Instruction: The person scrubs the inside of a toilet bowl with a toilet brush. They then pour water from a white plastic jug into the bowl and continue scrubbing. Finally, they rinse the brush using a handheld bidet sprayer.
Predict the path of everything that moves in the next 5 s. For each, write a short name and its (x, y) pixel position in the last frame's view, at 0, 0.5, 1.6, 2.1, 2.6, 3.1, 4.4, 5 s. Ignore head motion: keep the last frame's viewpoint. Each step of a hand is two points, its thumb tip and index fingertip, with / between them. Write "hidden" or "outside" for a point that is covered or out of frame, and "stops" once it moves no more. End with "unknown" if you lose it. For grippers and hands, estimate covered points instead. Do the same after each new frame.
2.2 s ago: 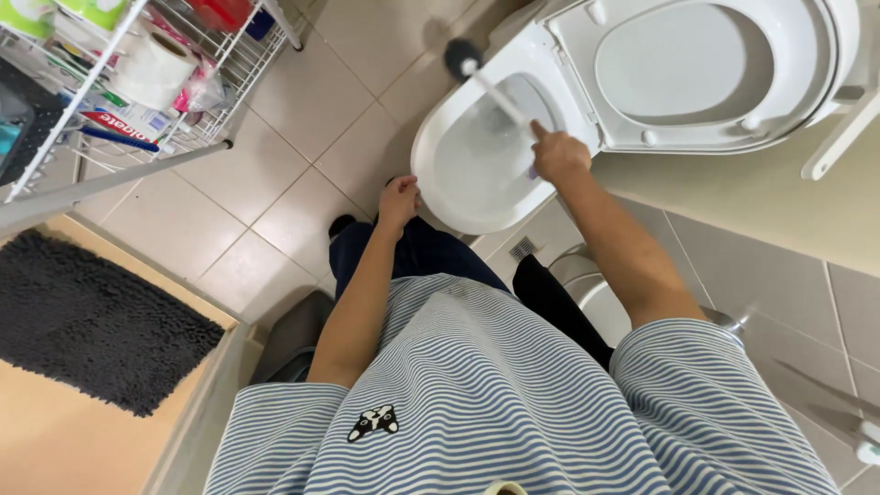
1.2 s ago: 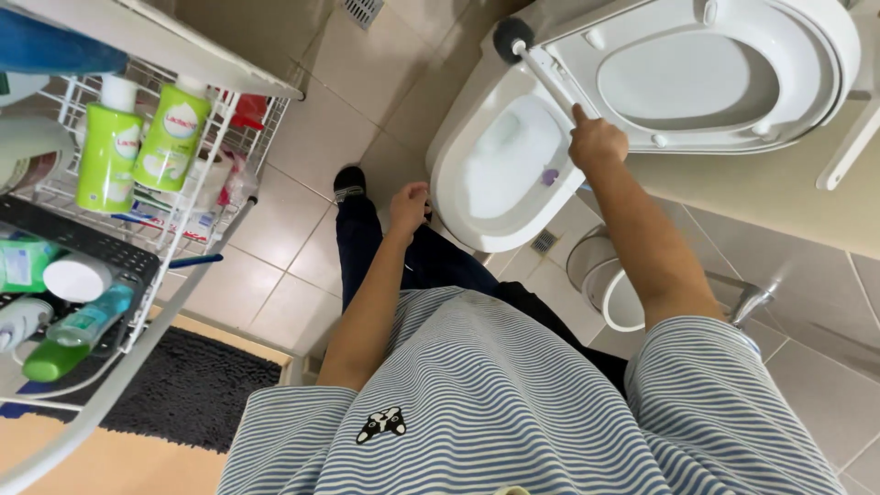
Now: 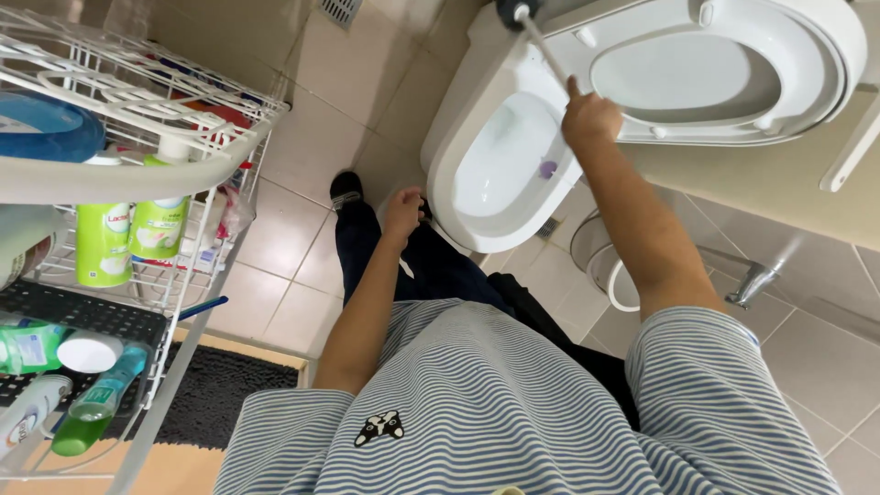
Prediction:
toilet brush with white handle and black head: (543, 48) (545, 70) (534, 101) (508, 132) (508, 162) (505, 188) (499, 176) (476, 213)
left hand: (417, 196)/(420, 191) (420, 198)/(424, 195) (441, 207)/(444, 202) (435, 215)/(439, 211) (436, 215)/(441, 210) (413, 215)/(418, 212) (398, 206)/(403, 205) (403, 242)/(408, 240)
right hand: (571, 107)/(576, 73) (576, 141)/(575, 111) (567, 165)/(565, 132) (550, 171)/(544, 143) (560, 205)/(554, 176) (527, 264)/(534, 239) (490, 247)/(503, 227) (471, 283)/(483, 262)

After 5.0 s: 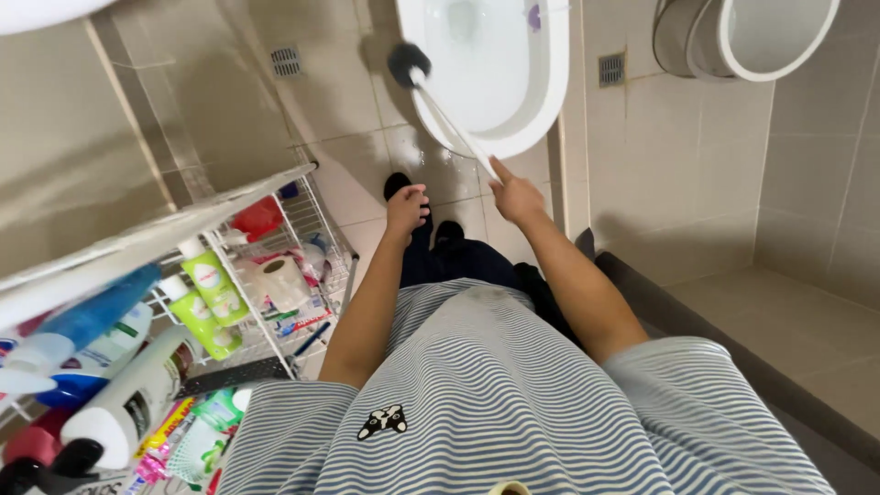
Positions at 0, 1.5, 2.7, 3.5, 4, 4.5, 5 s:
toilet brush with white handle and black head: (445, 118) (548, 224) (585, 158) (585, 35) (623, 8) outside outside
left hand: (419, 194)/(425, 188) (446, 232)/(451, 227) (511, 152)/(514, 151) (452, 6)/(459, 13) outside outside outside
right hand: (492, 182)/(492, 155) (546, 280)/(560, 264) (571, 201)/(560, 206) (545, 87)/(542, 96) (581, 25)/(568, 35) outside outside

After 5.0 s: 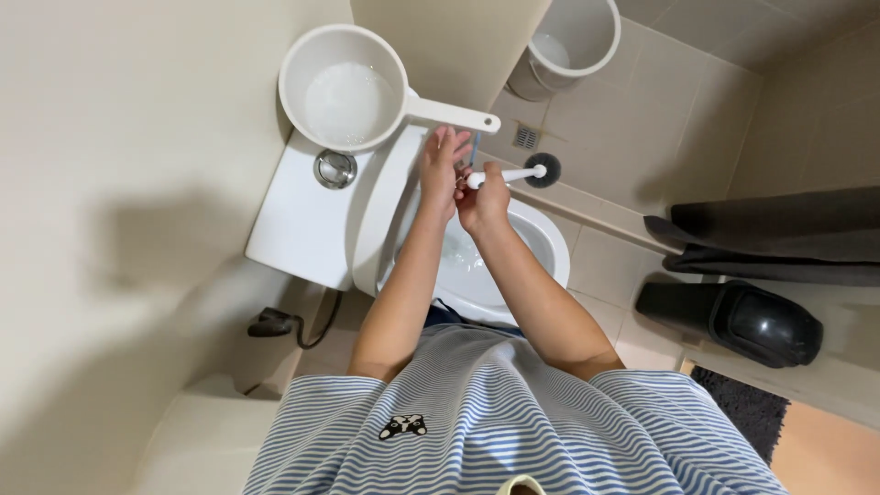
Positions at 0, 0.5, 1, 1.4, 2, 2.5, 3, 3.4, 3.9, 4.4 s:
toilet brush with white handle and black head: (514, 175) (537, 175) (590, 194) (589, 246) (574, 313) (582, 319) (589, 329) (588, 324) (553, 295) (512, 281)
white plastic jug with long handle: (360, 94) (368, 91) (463, 97) (528, 194) (529, 245) (539, 253) (548, 264) (547, 262) (514, 222) (475, 177)
left hand: (448, 130)/(449, 126) (463, 121)/(451, 114) (508, 177)/(505, 172) (514, 257)/(511, 255) (512, 304)/(504, 290) (521, 307)/(514, 294) (529, 316)/(522, 302) (527, 315)/(521, 300) (502, 284)/(497, 281) (472, 277)/(474, 275)
right hand: (487, 161)/(475, 168) (506, 163)/(497, 170) (549, 218)/(543, 221) (576, 303)/(578, 304) (583, 360)/(576, 374) (586, 368)/(581, 383) (593, 376)/(589, 391) (589, 368)/(587, 382) (564, 329)/(563, 342) (504, 267)/(498, 286)

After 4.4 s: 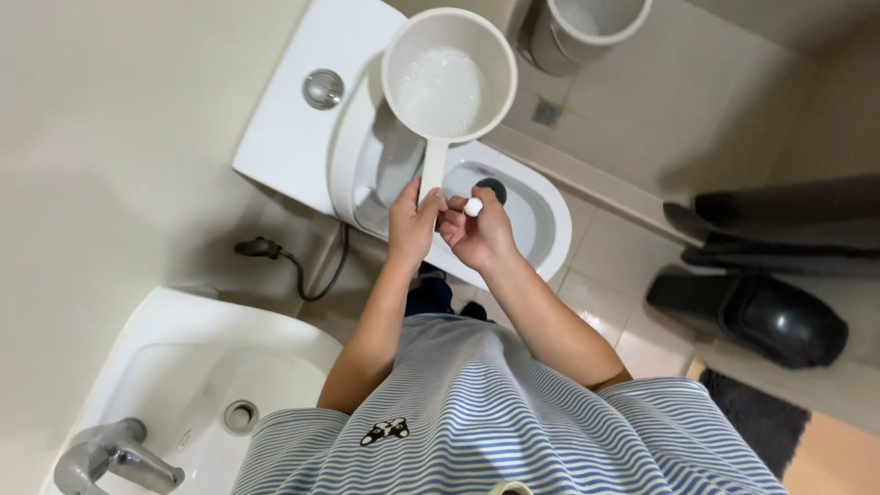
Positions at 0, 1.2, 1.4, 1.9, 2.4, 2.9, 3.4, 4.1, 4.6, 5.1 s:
toilet brush with white handle and black head: (480, 201) (432, 164) (433, 167) (447, 193) (476, 185) (460, 211) (460, 244) (521, 281) (567, 269) (561, 248)
white plastic jug with long handle: (447, 85) (315, 31) (319, 32) (344, 114) stops
left hand: (438, 190)/(441, 191) (343, 118)/(350, 121) (343, 119)/(344, 106) (333, 156)/(293, 134) (427, 217)/(429, 207) (429, 231)/(430, 224) (479, 270)/(474, 282) (511, 302)/(506, 308) (497, 286)/(498, 288) (478, 284)/(478, 286)
right hand: (474, 188)/(464, 204) (407, 150)/(398, 163) (411, 161)/(402, 171) (432, 203)/(431, 205) (485, 207)/(479, 218) (456, 248)/(458, 261) (467, 293)/(467, 300) (548, 319)/(558, 343) (580, 312)/(594, 326) (568, 294)/(581, 299)

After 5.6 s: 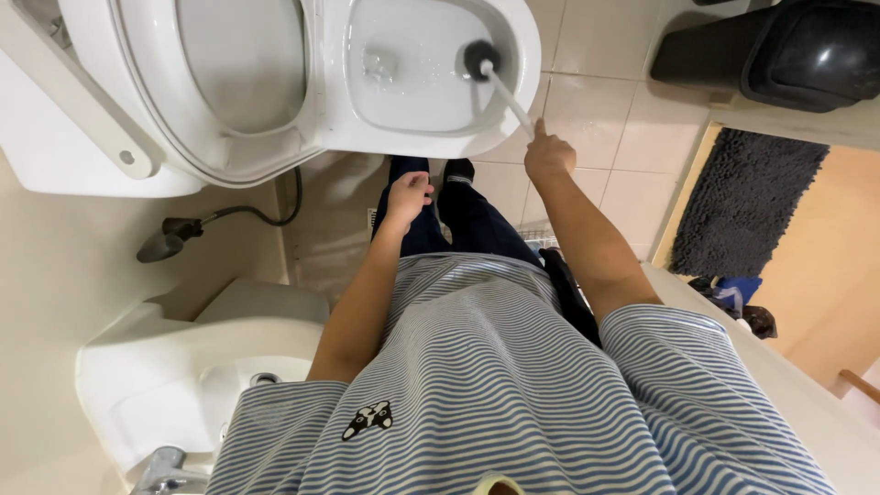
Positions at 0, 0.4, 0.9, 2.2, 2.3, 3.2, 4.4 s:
toilet brush with white handle and black head: (506, 95) (499, 116) (441, 71) (462, 135) (494, 111) (494, 107) (480, 138)
left hand: (426, 176)/(429, 175) (422, 176)/(426, 175) (401, 181)/(404, 179) (412, 167)/(415, 166) (411, 166)/(415, 165) (410, 174)/(412, 175) (411, 173)/(415, 174)
right hand: (526, 149)/(538, 124) (515, 164)/(526, 178) (444, 111)/(443, 130) (497, 166)/(508, 166) (519, 148)/(532, 152) (521, 152)/(541, 158) (508, 176)/(524, 184)

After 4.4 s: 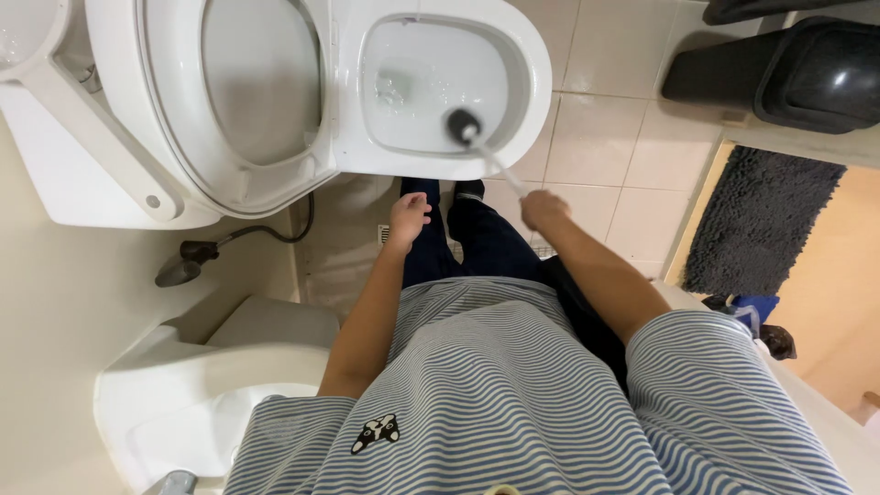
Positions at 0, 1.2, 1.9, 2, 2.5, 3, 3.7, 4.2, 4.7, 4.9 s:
toilet brush with white handle and black head: (492, 161) (513, 138) (458, 108) (467, 113) (476, 131) (466, 164) (457, 114) (451, 111) (383, 113) (385, 100)
left hand: (423, 195)/(427, 196) (432, 200)/(434, 196) (468, 160)/(471, 161) (475, 166)/(472, 166) (461, 188)/(451, 174) (442, 210)/(439, 200) (438, 161)/(431, 145) (440, 165)/(429, 150) (393, 162)/(382, 155) (398, 155)/(388, 148)
right hand: (520, 199)/(536, 206) (520, 189)/(531, 206) (473, 164)/(469, 166) (478, 171)/(474, 176) (527, 174)/(524, 175) (510, 183)/(509, 185) (498, 174)/(499, 176) (509, 182)/(510, 183) stops

